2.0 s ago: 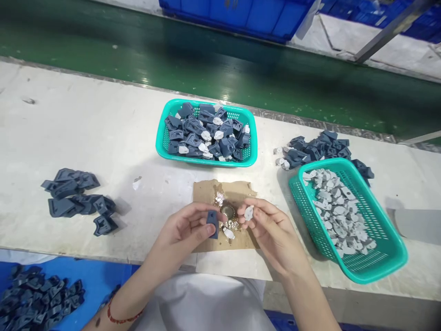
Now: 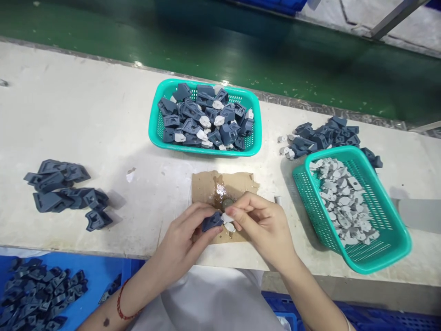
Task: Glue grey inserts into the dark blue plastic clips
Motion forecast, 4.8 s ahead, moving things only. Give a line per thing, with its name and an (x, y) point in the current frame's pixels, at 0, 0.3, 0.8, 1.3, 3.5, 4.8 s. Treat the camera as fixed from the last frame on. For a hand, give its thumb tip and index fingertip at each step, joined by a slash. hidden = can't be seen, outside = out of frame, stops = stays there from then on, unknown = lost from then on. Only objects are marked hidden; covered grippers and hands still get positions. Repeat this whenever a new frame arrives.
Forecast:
dark blue plastic clip: (212, 221) (210, 222) (207, 224) (208, 233) hidden hidden
small grey insert: (227, 218) (222, 219) (219, 223) (221, 232) hidden hidden
left hand: (216, 226)/(221, 219) (214, 226)/(221, 220) (215, 226)/(219, 222) (218, 237)/(223, 234) (90, 161)/(94, 160) (109, 222)/(120, 196)
right hand: (225, 206)/(236, 222) (221, 209)/(232, 228) (222, 210)/(221, 229) (223, 222)/(223, 241) (272, 186)/(255, 193) (227, 206)/(229, 215)

